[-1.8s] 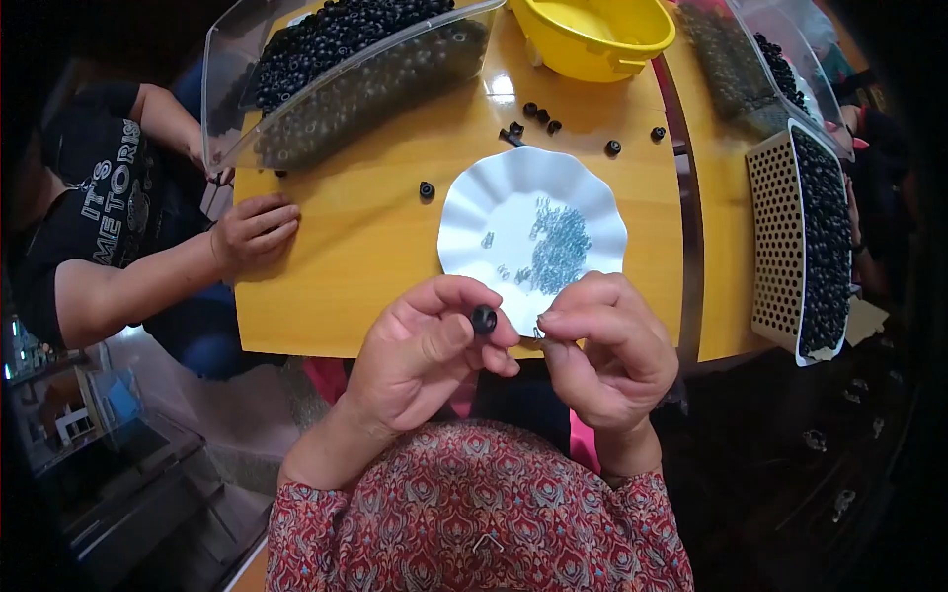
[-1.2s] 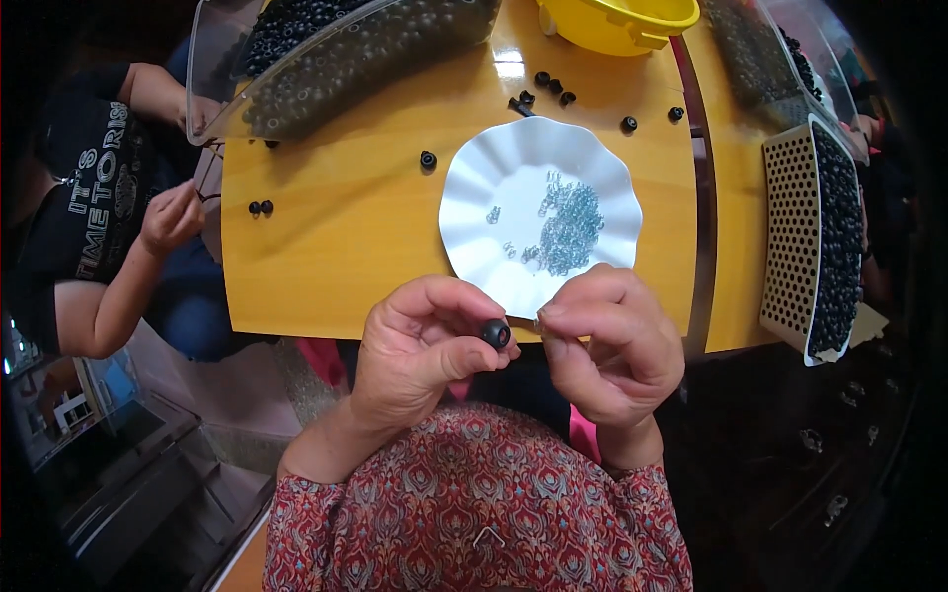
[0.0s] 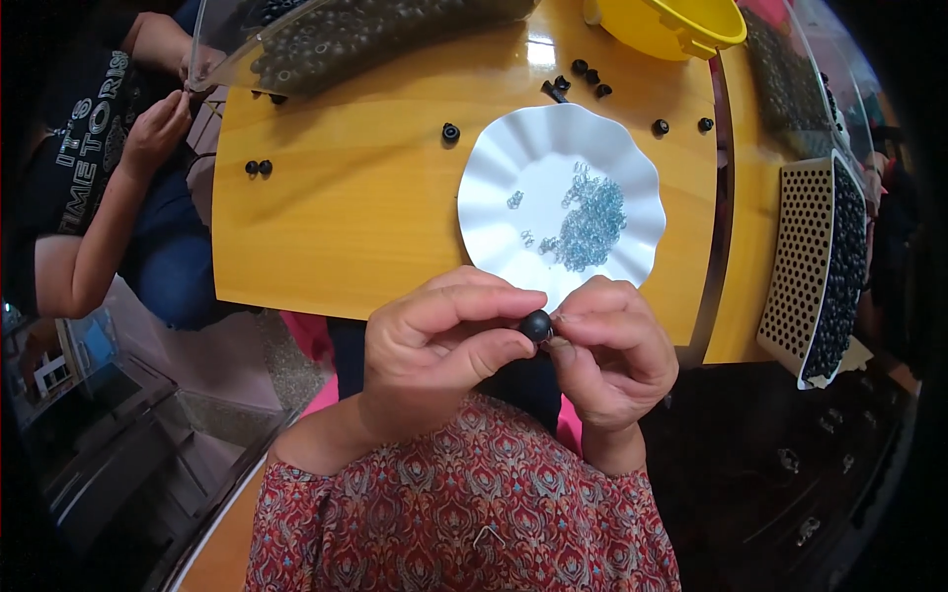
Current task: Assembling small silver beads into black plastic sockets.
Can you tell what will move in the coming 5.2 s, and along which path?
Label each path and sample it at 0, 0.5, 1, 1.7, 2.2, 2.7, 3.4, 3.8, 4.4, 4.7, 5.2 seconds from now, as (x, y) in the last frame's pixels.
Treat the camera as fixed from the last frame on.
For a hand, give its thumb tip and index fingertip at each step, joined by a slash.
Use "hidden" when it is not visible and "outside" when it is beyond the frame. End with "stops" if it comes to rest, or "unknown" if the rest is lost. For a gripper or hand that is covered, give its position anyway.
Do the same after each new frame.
black plastic socket: (535, 326) (525, 311) (516, 307) (504, 294) (512, 308) (512, 318) (514, 314) stops
small silver spring: (552, 329) (539, 314) (527, 299) (542, 293) (525, 303) (516, 314) (520, 309) (525, 308) (517, 311) (522, 313) (525, 312)
left hand: (526, 347)/(531, 303) (520, 340)/(528, 286) (505, 336)/(524, 284) (479, 296)/(511, 271) (494, 315)/(512, 287) (505, 332)/(504, 292) (501, 330)/(515, 298) (499, 318)/(517, 292) (495, 314)/(513, 290) (500, 325)/(521, 289) (502, 326)/(523, 295)
right hand: (547, 342)/(564, 322) (541, 328)/(551, 305) (541, 313)/(542, 289) (550, 307)/(556, 285) (539, 316)/(534, 294) (541, 321)/(534, 301) (529, 331)/(529, 308) (525, 339)/(537, 291) (529, 336)/(548, 302) (542, 351)/(567, 305) (547, 331)/(561, 292)

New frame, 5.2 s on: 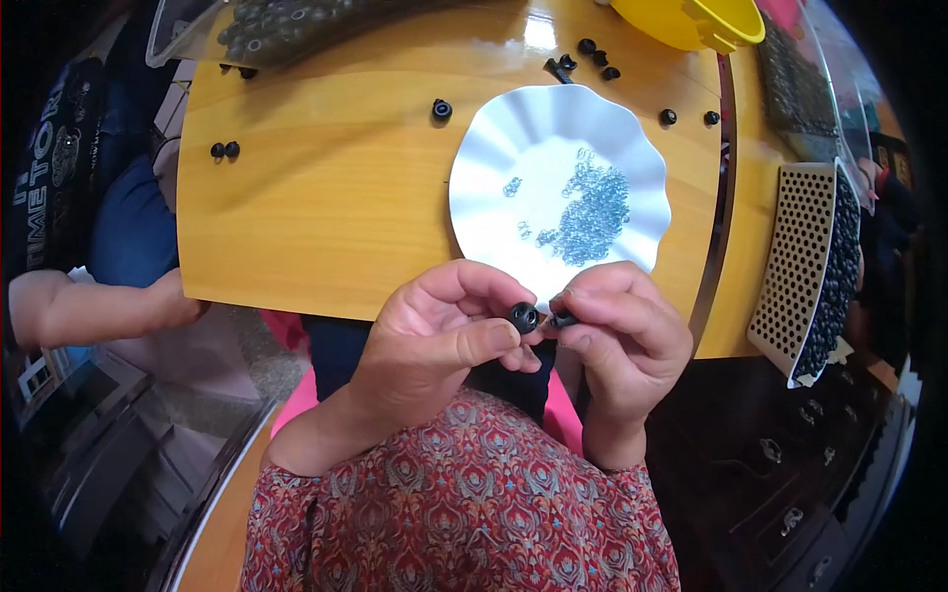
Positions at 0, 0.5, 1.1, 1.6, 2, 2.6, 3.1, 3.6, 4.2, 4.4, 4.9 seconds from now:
black plastic socket: (523, 317) (529, 327) (527, 338) (528, 358) (535, 373) (539, 404) (526, 354) (532, 357) (533, 333) (539, 334) (547, 363)
small black plastic plunger: (563, 318) (554, 331) (541, 353) (546, 369) (541, 381) hidden hidden hidden (538, 345) (546, 346) hidden
left hand: (503, 334)/(526, 297) (507, 342)/(528, 303) (512, 353)/(527, 307) (512, 365)/(530, 325) (517, 368)/(536, 348) (522, 409)/(533, 381) (511, 334)/(529, 342) (510, 348)/(526, 346) (510, 313)/(536, 333) (511, 310)/(546, 325) (533, 348)/(548, 347)
right hand: (552, 337)/(569, 295) (536, 360)/(561, 323) (534, 373)/(548, 341) (546, 401)/(529, 319) (537, 408)/(520, 341) (535, 436)/(523, 385) (524, 395)/(511, 319) (540, 400)/(515, 319) (546, 372)/(517, 300) (550, 374)/(520, 302) (541, 376)/(533, 338)

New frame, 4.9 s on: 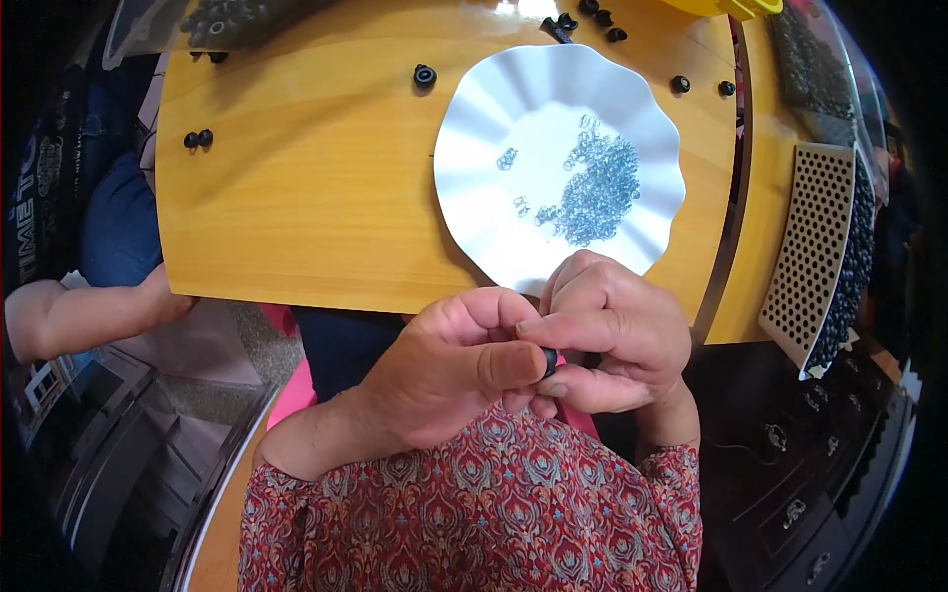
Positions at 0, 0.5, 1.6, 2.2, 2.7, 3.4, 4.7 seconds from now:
black plastic socket: (547, 361) (540, 346) (521, 340) (504, 298) (505, 301) (520, 345) (499, 318)
small black plastic plunger: hidden hidden (522, 352) (521, 309) (522, 314) hidden (523, 328)
left hand: (530, 346)/(548, 342) (524, 337)/(535, 344) (477, 324)/(532, 310) (492, 311)/(516, 283) (496, 317)/(519, 281) (504, 343)/(521, 300) (479, 337)/(491, 286)
right hand: (540, 373)/(530, 333) (535, 361)/(525, 329) (526, 376)/(530, 310) (518, 323)/(547, 297) (526, 317)/(549, 303) (528, 379)/(514, 301) (522, 375)/(516, 273)

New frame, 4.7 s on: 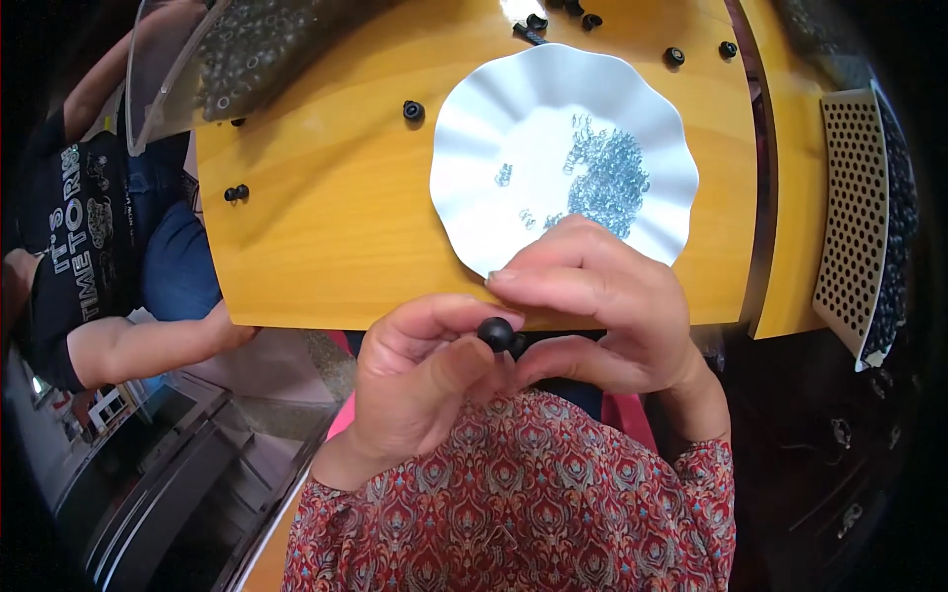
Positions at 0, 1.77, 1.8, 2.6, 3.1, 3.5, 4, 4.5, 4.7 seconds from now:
black plastic socket: (496, 334) hidden hidden (499, 355) (493, 338) (511, 301) outside hidden hidden
small black plastic plunger: (517, 343) hidden hidden (512, 361) (515, 344) (536, 305) hidden hidden hidden
left hand: (476, 354)/(488, 304) (506, 406)/(506, 389) (506, 412)/(507, 394) (486, 377)/(494, 320) (476, 365)/(489, 320) (474, 334)/(495, 303) (426, 304)/(443, 288) (417, 299)/(437, 282) (422, 308)/(440, 288)
right hand: (522, 389)/(494, 292) (532, 423)/(509, 387) (532, 422)/(510, 389) (518, 404)/(471, 317) (511, 372)/(483, 312) (527, 331)/(505, 273) outside (559, 10)/outside (460, 87)/(442, 67)

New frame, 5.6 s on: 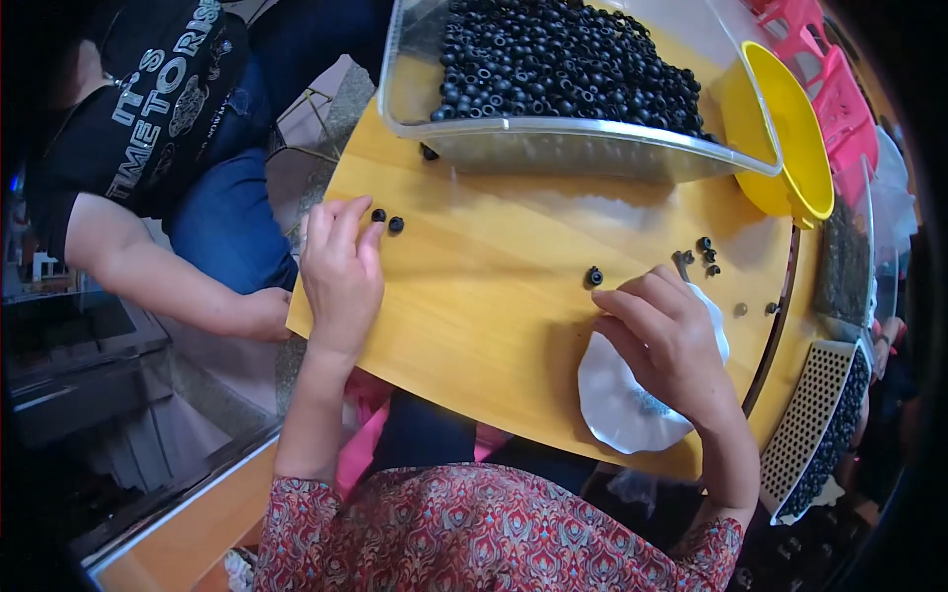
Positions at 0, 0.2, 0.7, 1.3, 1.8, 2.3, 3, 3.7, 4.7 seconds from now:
black plastic socket: hidden hidden hidden hidden hidden (726, 170) (673, 481) (640, 468) (630, 454)
left hand: (371, 230)/(367, 208) (439, 279)/(445, 264) (584, 352)/(598, 342) (553, 50)/(553, 39) (571, 72)/(576, 59) (717, 175)/(719, 151) (657, 488)/(682, 432) (627, 479)/(663, 452) (609, 470)/(624, 446)
right hand: (612, 322)/(612, 302) (708, 307)/(714, 289) (684, 371)/(690, 358) (679, 384)/(688, 372) (678, 372)/(688, 359) (689, 390)/(707, 374) (658, 494)/(692, 467) (645, 489)/(640, 460) (621, 470)/(644, 443)

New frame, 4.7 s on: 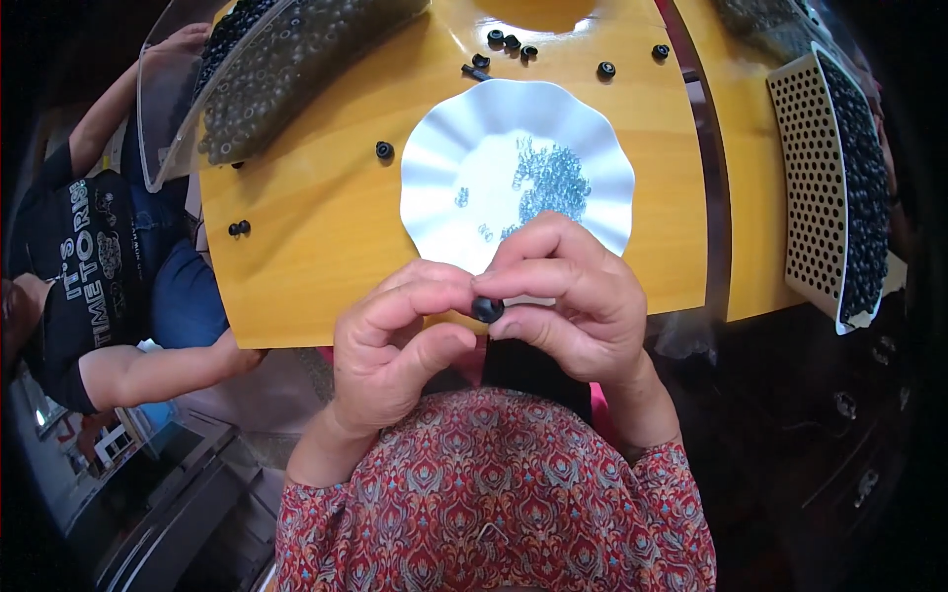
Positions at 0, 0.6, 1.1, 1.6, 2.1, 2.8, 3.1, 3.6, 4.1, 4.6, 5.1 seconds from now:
black plastic socket: (487, 308) (464, 294) (427, 288) (423, 284) (426, 279) (420, 279) (436, 279) (455, 281) (477, 296) (469, 287) (370, 268)
small silver spring: hidden hidden hidden hidden hidden (480, 235) (458, 274) (454, 274) (463, 281) (472, 287) (371, 267)
left hand: (472, 339)/(473, 301) (441, 298)/(480, 286) (406, 293)/(444, 282) (402, 290)/(435, 271) (403, 285)/(440, 274) (399, 283)/(434, 271) (415, 287)/(444, 266) (442, 296)/(456, 269) (456, 303)/(473, 277) (447, 294)/(475, 276) (352, 274)/(391, 259)
right hand: (492, 334)/(482, 285) (570, 243)/(571, 205) (575, 223)/(567, 203) (519, 251)/(506, 225) (501, 256)/(490, 231) (506, 245)/(493, 226) (477, 293)/(465, 265) (474, 290)/(464, 267) (470, 310)/(457, 256) (494, 285)/(491, 230) (620, 82)/(617, 63)

